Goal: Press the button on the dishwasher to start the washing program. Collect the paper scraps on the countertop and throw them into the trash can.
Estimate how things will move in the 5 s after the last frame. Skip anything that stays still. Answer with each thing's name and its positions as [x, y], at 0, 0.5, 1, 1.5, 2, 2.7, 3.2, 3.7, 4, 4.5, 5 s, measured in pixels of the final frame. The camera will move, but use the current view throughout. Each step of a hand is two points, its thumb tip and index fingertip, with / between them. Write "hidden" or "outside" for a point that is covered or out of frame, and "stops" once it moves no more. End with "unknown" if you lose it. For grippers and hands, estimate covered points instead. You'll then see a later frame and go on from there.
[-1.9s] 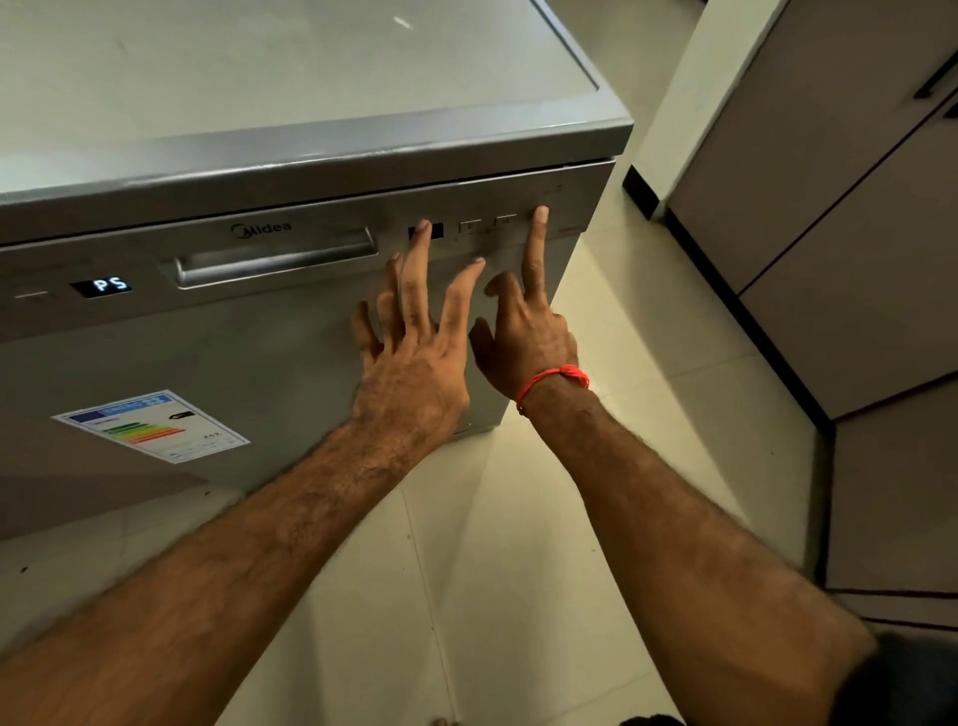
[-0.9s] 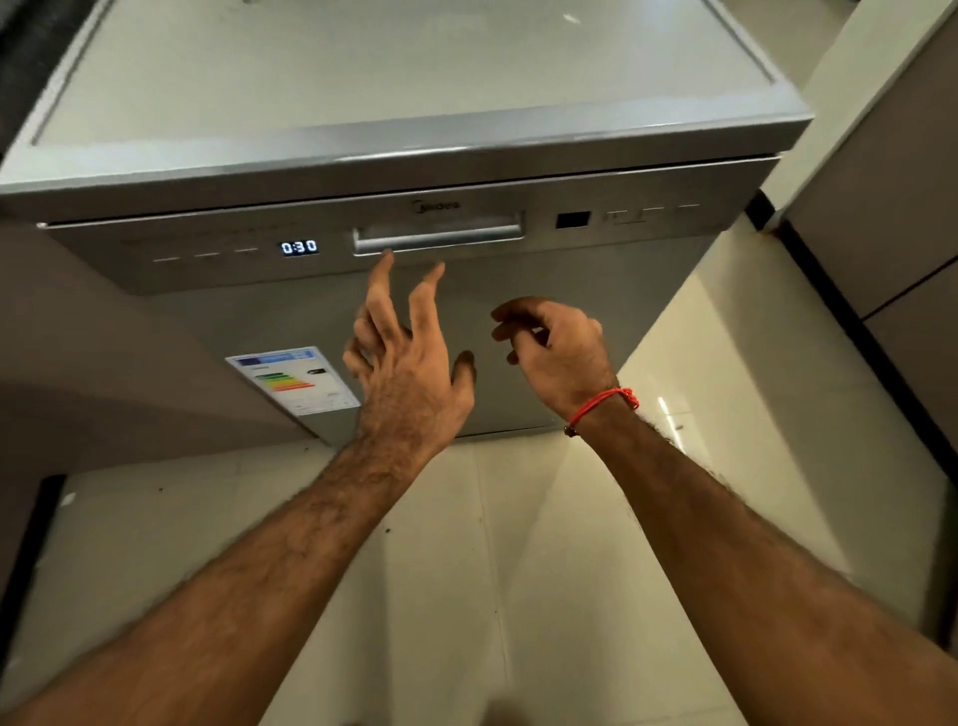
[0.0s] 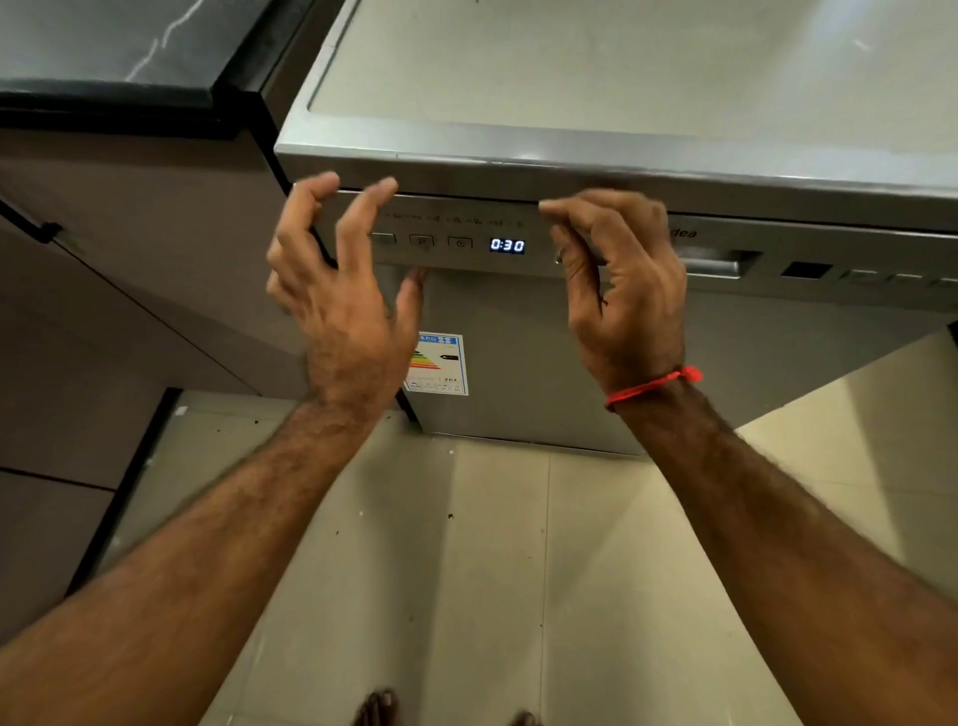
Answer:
left hand: [418, 280]/[379, 190] [338, 229]/[367, 136] [299, 209]/[386, 129] [15, 44]/outside outside outside outside outside outside outside outside
right hand: [572, 224]/[561, 203] [578, 235]/[528, 145] [550, 202]/[505, 169] [199, 34]/[211, 16] outside outside outside outside outside outside outside

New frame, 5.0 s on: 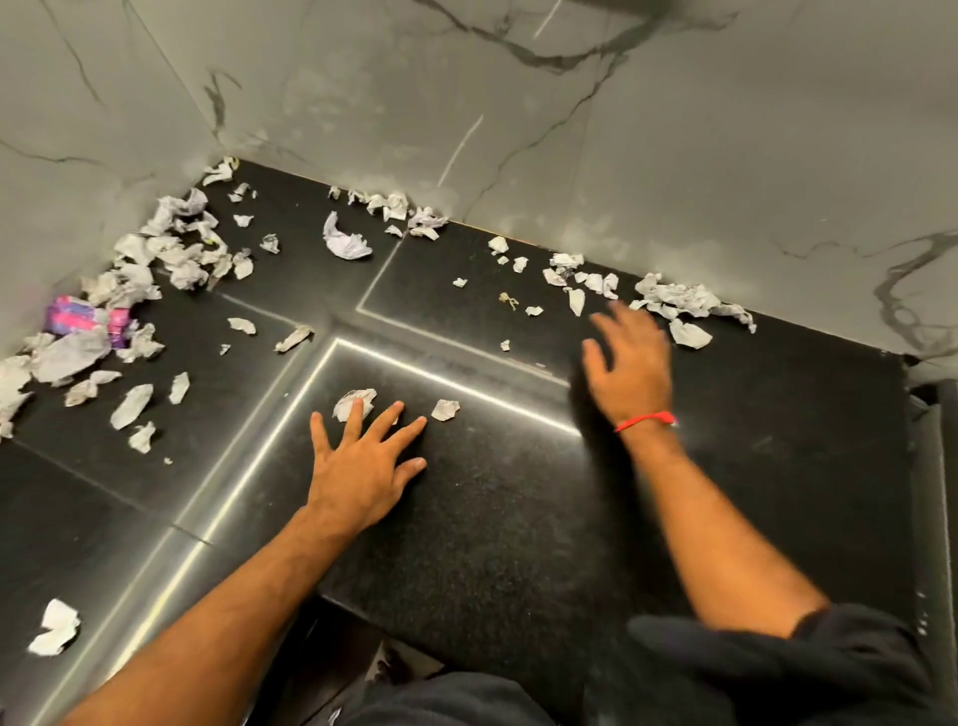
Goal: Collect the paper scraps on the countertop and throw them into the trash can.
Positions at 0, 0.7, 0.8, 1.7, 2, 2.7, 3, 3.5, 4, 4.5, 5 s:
crumpled white paper scraps: [356, 404] [407, 386] [377, 406] [404, 358] [312, 408] [331, 403] [234, 430] [243, 435] [219, 441] [207, 425] [205, 421]
left hand: [423, 455]/[421, 412] [471, 400]/[464, 360] [491, 411]/[488, 361] [514, 343]/[511, 301] [435, 376]/[419, 340] [422, 404]/[404, 365] [332, 421]/[307, 380] [345, 485]/[327, 433] [446, 393]/[430, 349] [351, 364]/[339, 329] [373, 335]/[349, 309]
right hand: [589, 345]/[597, 321] [487, 388]/[482, 354] [523, 377]/[521, 346] [564, 333]/[566, 306] [544, 305]/[567, 268] [493, 252]/[497, 246] [455, 295]/[468, 270] [517, 283]/[534, 260] [463, 323]/[456, 307] [455, 325]/[446, 311] [418, 307]/[424, 294]

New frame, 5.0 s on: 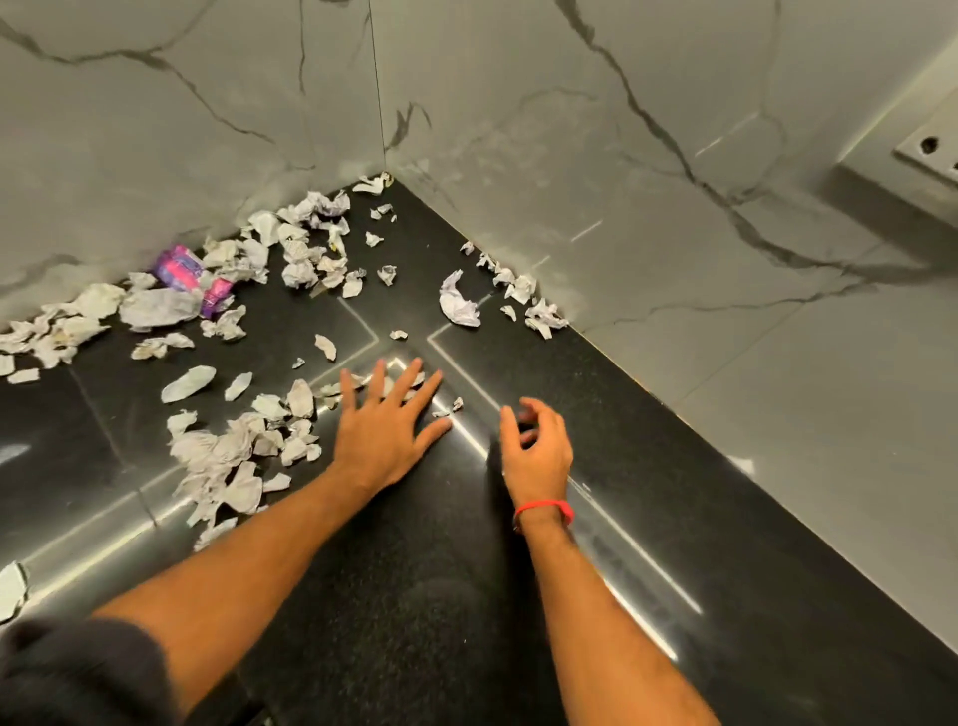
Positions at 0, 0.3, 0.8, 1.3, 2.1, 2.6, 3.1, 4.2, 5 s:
crumpled white paper scraps: [247, 452] [247, 445] [251, 424] [245, 434] [276, 434] [242, 462] [162, 495] [161, 478] [161, 478]
left hand: [447, 419]/[435, 376] [431, 431]/[421, 377] [417, 354]/[415, 314] [398, 396]/[398, 354] [350, 421]/[351, 399] [233, 606]/[254, 539] outside outside outside
right hand: [507, 413]/[518, 400] [488, 334]/[510, 294] [432, 341]/[423, 319] [466, 284]/[480, 261] [333, 380]/[335, 360] [322, 464]/[356, 419] [157, 609]/[195, 514] outside outside

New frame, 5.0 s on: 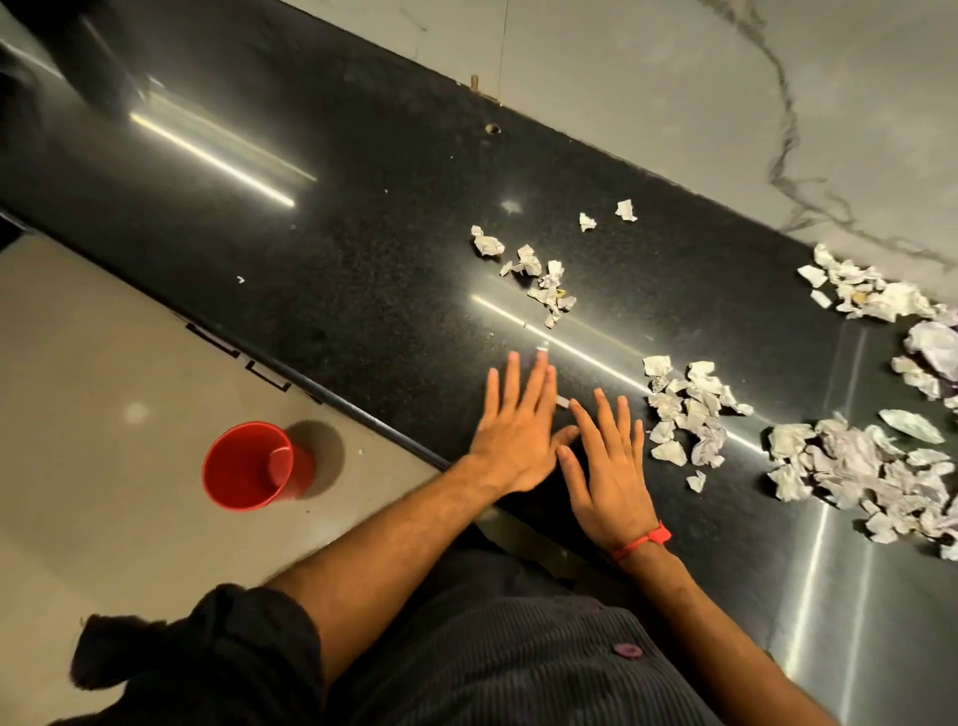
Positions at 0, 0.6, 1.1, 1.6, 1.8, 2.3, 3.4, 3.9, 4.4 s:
crumpled white paper scraps: [853, 472] [853, 472] [853, 472] [853, 472] [853, 472] [719, 433] [756, 450] [734, 439] [746, 445]
left hand: [571, 426]/[542, 365] [370, 355]/[336, 315] [498, 335]/[487, 288] [608, 327]/[607, 285] [628, 286]/[632, 242] [711, 320]/[712, 302] [747, 400]/[730, 346] [774, 395]/[758, 346] [887, 423]/[878, 374]
right hand: [565, 448]/[576, 402] [524, 398]/[546, 350] [531, 360]/[543, 319] [592, 383]/[631, 340] [608, 391]/[657, 347] [668, 425]/[740, 401] [890, 463]/[919, 449] [895, 420]/[923, 400] [941, 371]/outside

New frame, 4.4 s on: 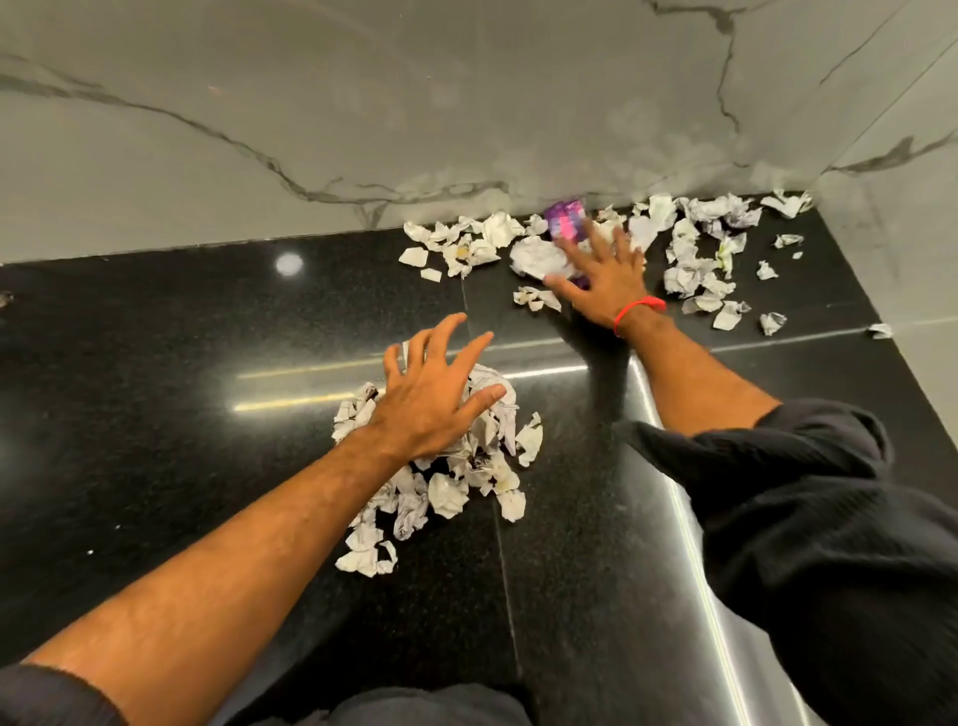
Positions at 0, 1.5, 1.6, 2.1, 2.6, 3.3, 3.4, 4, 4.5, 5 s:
crumpled white paper scraps: [442, 457] [456, 455] [456, 457] [452, 469] [491, 436] [476, 447] [478, 438] [453, 417] [439, 428] [447, 447]
pink and purple wrapper: [567, 225] [506, 325] [505, 324] [499, 328] [489, 332] [481, 337] [482, 338] [479, 443] stops
left hand: [497, 385]/[483, 333] [599, 400]/[602, 343] [598, 405]/[602, 345] [593, 407]/[601, 343] [569, 422]/[580, 369] [569, 430]/[572, 379] [565, 412]/[560, 384] [477, 299]/[455, 257] [457, 291]/[456, 257] [421, 356]/[426, 319]
right hand: [548, 284]/[558, 241] [677, 317]/[684, 305] [709, 296]/[737, 271] [684, 201]/[707, 205] [594, 318]/[596, 290] [651, 345]/[652, 328] [643, 342]/[639, 325] [521, 281]/[540, 237] [469, 285]/[467, 253] [526, 295]/[525, 288]

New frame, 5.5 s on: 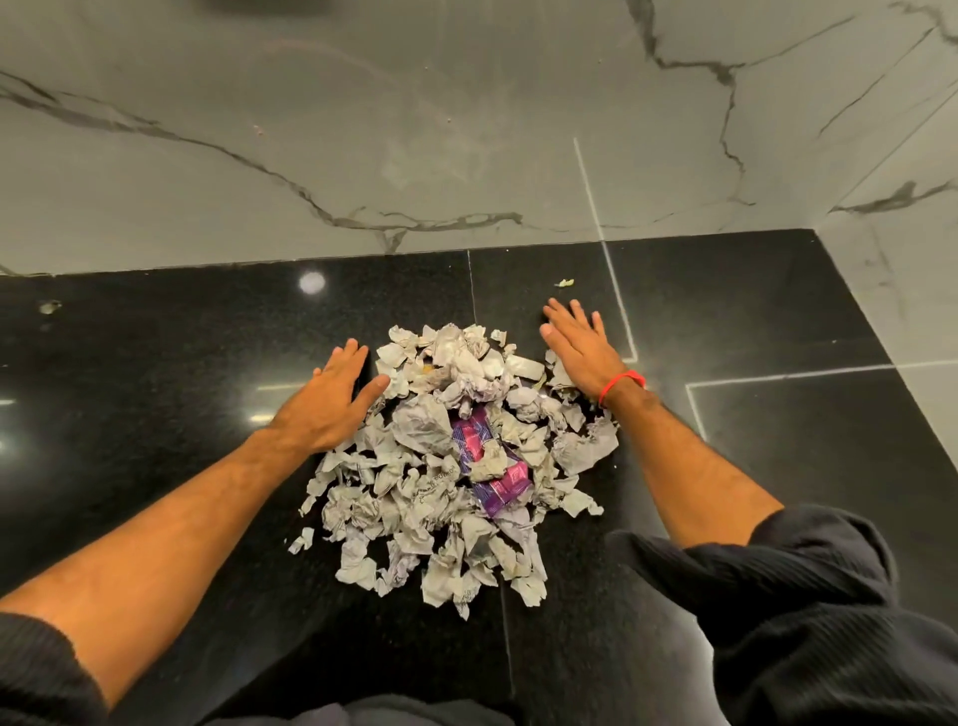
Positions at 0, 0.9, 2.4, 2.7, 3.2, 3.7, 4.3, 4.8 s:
crumpled white paper scraps: [449, 464] [430, 473] [410, 506] [421, 501] [414, 490] [365, 437] outside outside
pink and purple wrapper: [488, 461] [488, 461] [489, 475] [479, 487] [478, 455] [450, 388] [204, 453] outside
left hand: [385, 380]/[364, 345] [381, 379]/[360, 346] [416, 618]/[394, 467] [434, 582]/[416, 466] [414, 513]/[416, 449] [368, 470]/[353, 407] outside outside
right hand: [542, 332]/[542, 314] [523, 386]/[525, 354] [454, 561]/[488, 433] [426, 562]/[435, 468] [433, 493]/[422, 448] [388, 440]/[378, 424] outside outside

